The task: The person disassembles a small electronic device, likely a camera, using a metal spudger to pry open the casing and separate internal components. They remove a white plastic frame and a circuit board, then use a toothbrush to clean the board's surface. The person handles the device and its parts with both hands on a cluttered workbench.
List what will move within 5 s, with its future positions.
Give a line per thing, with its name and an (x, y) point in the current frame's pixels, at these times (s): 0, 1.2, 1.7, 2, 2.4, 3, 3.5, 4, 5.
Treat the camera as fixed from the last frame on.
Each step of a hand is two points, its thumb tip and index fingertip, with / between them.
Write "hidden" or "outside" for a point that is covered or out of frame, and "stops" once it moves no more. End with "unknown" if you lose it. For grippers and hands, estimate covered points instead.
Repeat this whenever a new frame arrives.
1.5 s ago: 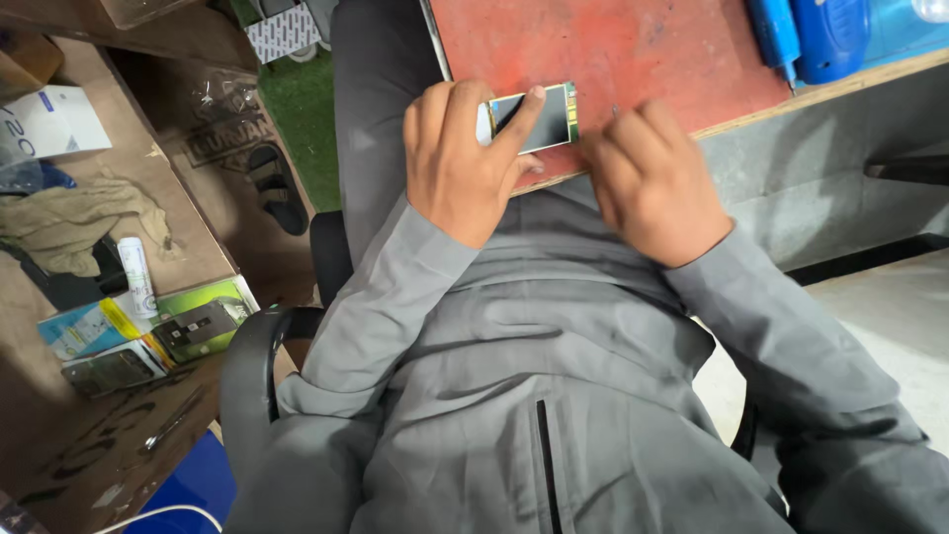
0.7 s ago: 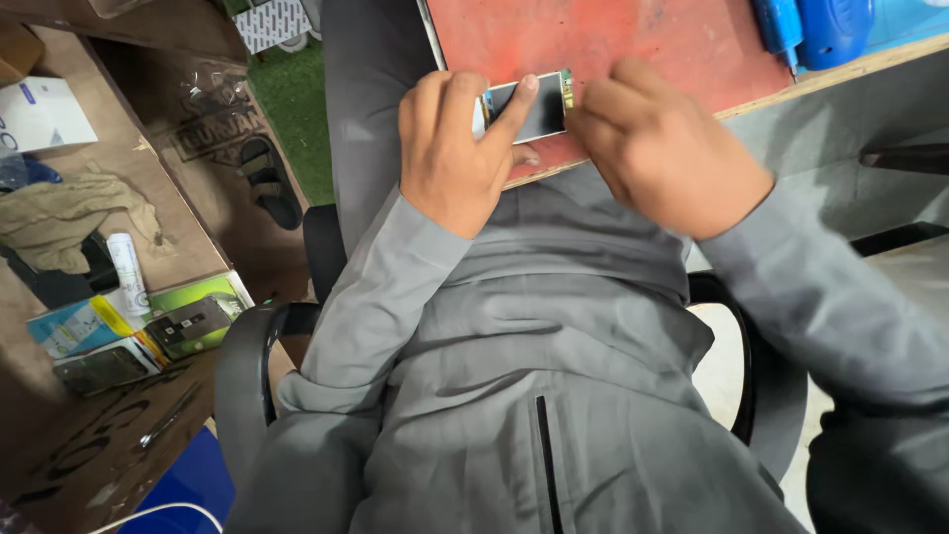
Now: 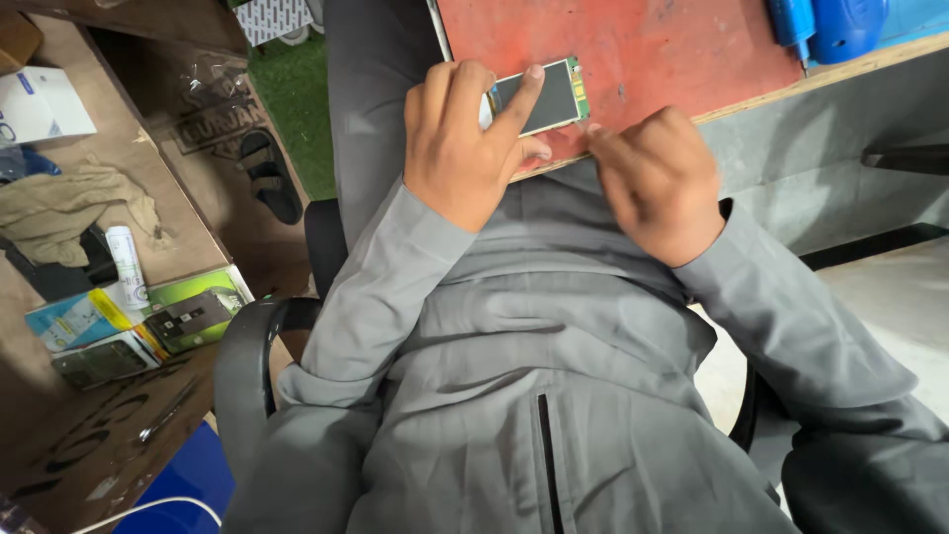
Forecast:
phone circuit board with screen and white keypad: (519, 102) (515, 104) (514, 106) (511, 110) (506, 113) (508, 109) (508, 111) (508, 109) (508, 68)
left hand: (544, 156)/(541, 73) (535, 153)/(544, 69) (531, 153)/(542, 73) (532, 160)/(541, 75) (530, 162)/(538, 79) (528, 161)/(536, 78) (532, 164)/(532, 76) (530, 159)/(533, 78) (526, 131)/(528, 39)
right hand: (606, 152)/(594, 131) (596, 151)/(583, 132) (599, 159)/(585, 137) (591, 147)/(576, 133) (593, 143)/(576, 130) (590, 155)/(580, 139) (603, 154)/(587, 131) (602, 163)/(585, 133) (600, 127)/(576, 88)

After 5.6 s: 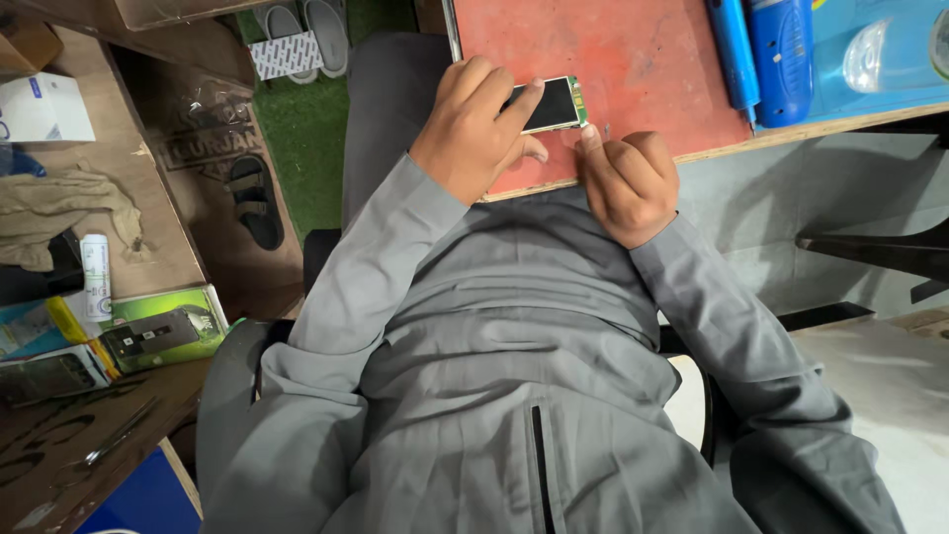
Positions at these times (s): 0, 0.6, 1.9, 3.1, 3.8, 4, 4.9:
phone circuit board with screen and white keypad: (525, 108) (522, 109) (513, 121) (559, 170) (567, 175) (567, 176) (556, 199)
thin metal pry blade: (584, 128) (584, 125) hidden (617, 149) (622, 157) (622, 156) (607, 175)
black plastic speaker housing: hidden hidden hidden (592, 121) (608, 133) (609, 134) (606, 160)
left hand: (539, 158)/(539, 86) (536, 153)/(535, 87) (534, 169)/(540, 95) (552, 135)/(572, 165) (565, 149)/(589, 188) (567, 149)/(589, 193) (572, 169)/(573, 224)
right hand: (581, 147)/(585, 127) (595, 146)/(592, 125) (559, 141)/(547, 133) (628, 159)/(641, 160) (634, 174)/(634, 162) (637, 175)/(637, 164) (622, 178)/(617, 176)

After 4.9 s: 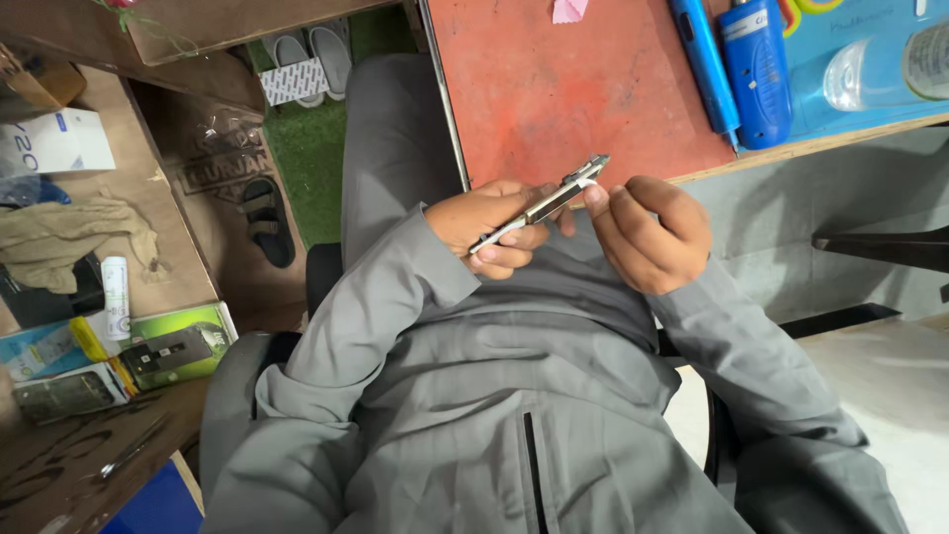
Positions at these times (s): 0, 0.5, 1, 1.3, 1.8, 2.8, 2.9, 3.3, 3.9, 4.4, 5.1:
phone circuit board with screen and white keypad: (540, 208) (532, 205) (529, 206) (534, 205) (562, 201) (516, 130) (514, 136) (515, 134) (523, 131) (529, 122) (558, 98)
thin metal pry blade: (587, 184) (576, 191) (570, 186) hidden hidden (578, 152) (569, 159) hidden hidden hidden (551, 142)
black plastic speaker housing: (586, 169) (569, 173) (564, 174) (571, 168) (585, 162) hidden hidden hidden hidden hidden hidden
left hand: (553, 179)/(558, 232) (534, 176)/(541, 216) (529, 179)/(537, 221) (539, 179)/(555, 218) (572, 249)/(588, 137) (487, 193)/(486, 147) (495, 201)/(494, 156) (484, 197)/(508, 153) (469, 184)/(506, 152) (486, 175)/(502, 135) (516, 147)/(526, 95)
right hand: (603, 186)/(595, 184) (601, 208)/(593, 196) (604, 210)/(578, 182) (616, 202)/(585, 172) (622, 207)/(597, 188) (592, 162)/(587, 149) (592, 163)/(584, 150) (599, 171)/(587, 158) (577, 189)/(572, 171) (587, 188)/(580, 169) (565, 151)/(563, 134)

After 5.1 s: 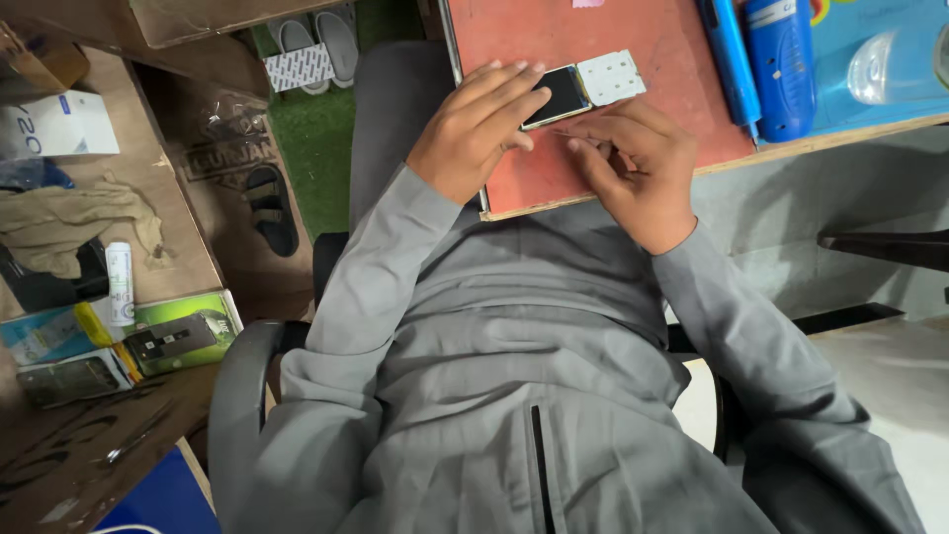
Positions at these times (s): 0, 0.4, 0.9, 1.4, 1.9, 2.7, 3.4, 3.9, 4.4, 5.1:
phone circuit board with screen and white keypad: (572, 90) (569, 89) (564, 96) (539, 114) (567, 97) (569, 94) (572, 89) (570, 97) stops
thin metal pry blade: (565, 135) (551, 124) (554, 129) hidden hidden hidden (531, 140) (529, 143) (527, 144) hidden
left hand: (528, 140)/(541, 87) (525, 137)/(538, 88) (520, 139)/(538, 95) (516, 146)/(533, 101) (515, 141)/(533, 97) (519, 142)/(534, 91) (515, 152)/(537, 87) (504, 135)/(537, 90) (503, 137)/(535, 96) (501, 143)/(536, 107)
right hand: (579, 145)/(577, 127) (568, 130)/(565, 116) (578, 137)/(561, 124) (567, 133)/(552, 131) (560, 148)/(568, 149) (567, 152)/(555, 139) (554, 150)/(540, 134) (553, 153)/(533, 137) (555, 156)/(534, 141) (546, 166)/(530, 155)

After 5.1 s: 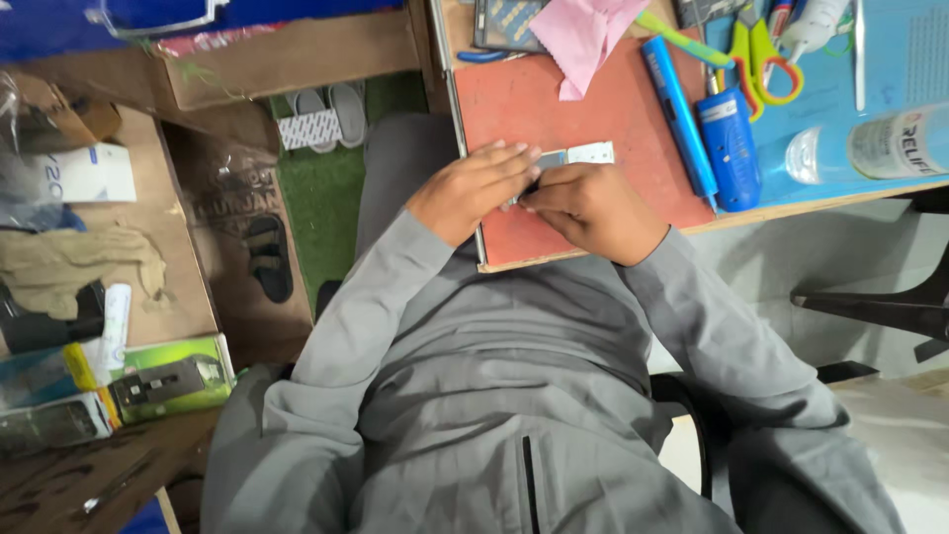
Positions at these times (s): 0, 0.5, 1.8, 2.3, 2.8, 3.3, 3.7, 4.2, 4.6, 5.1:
right hand: (541, 215)/(527, 205) (541, 212)/(533, 207) (543, 228)/(530, 215) (555, 224)/(534, 212) (552, 212)/(539, 207) (555, 216)/(535, 206) (555, 208)/(540, 204) (546, 243)/(539, 228) (543, 245)/(526, 203) (548, 249)/(527, 207)

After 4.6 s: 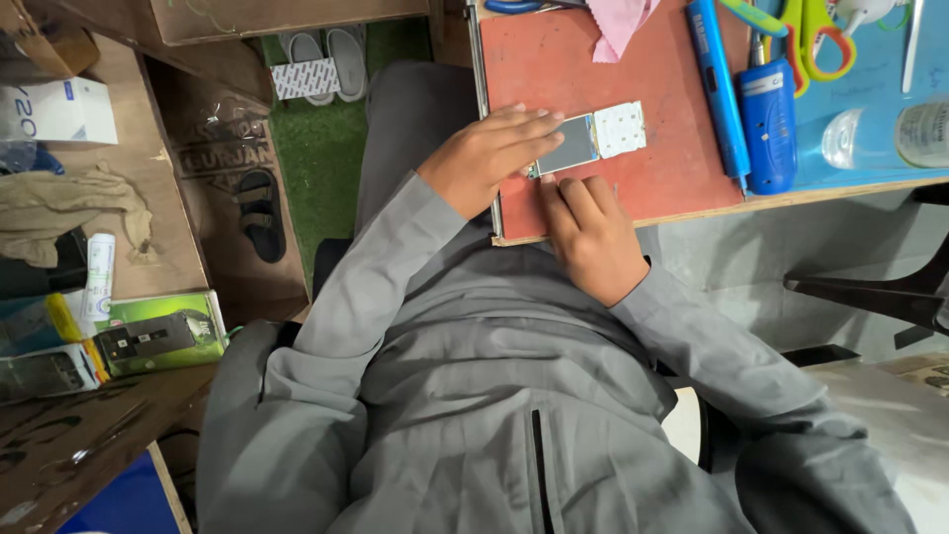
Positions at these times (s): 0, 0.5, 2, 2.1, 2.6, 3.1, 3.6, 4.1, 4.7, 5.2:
phone circuit board with screen and white keypad: (584, 139) (584, 137) (604, 148) (604, 147) (607, 142) (608, 141) (606, 107) (621, 89) (613, 110) (603, 134)
thin metal pry blade: hidden hidden (604, 169) (604, 168) (604, 167) (602, 173) (626, 158) hidden hidden hidden
black plastic speaker housing: hidden hidden hidden hidden hidden hidden (557, 135) (595, 148) (613, 154) (609, 154)
left hand: (521, 178)/(557, 135) (528, 171)/(558, 130) (560, 170)/(568, 142) (560, 170)/(567, 142) (564, 168)/(569, 141) (567, 164)/(570, 140) (541, 119)/(562, 116) (567, 144)/(583, 119) (568, 160)/(585, 124) (561, 143)/(589, 134)
right hand: (558, 221)/(546, 175) (563, 226)/(548, 179) (624, 178)/(632, 171) (623, 178)/(625, 168) (624, 175)/(626, 165) (624, 177)/(620, 164) (647, 168)/(642, 153) (582, 176)/(615, 121) (619, 175)/(623, 132) (628, 166)/(626, 126)

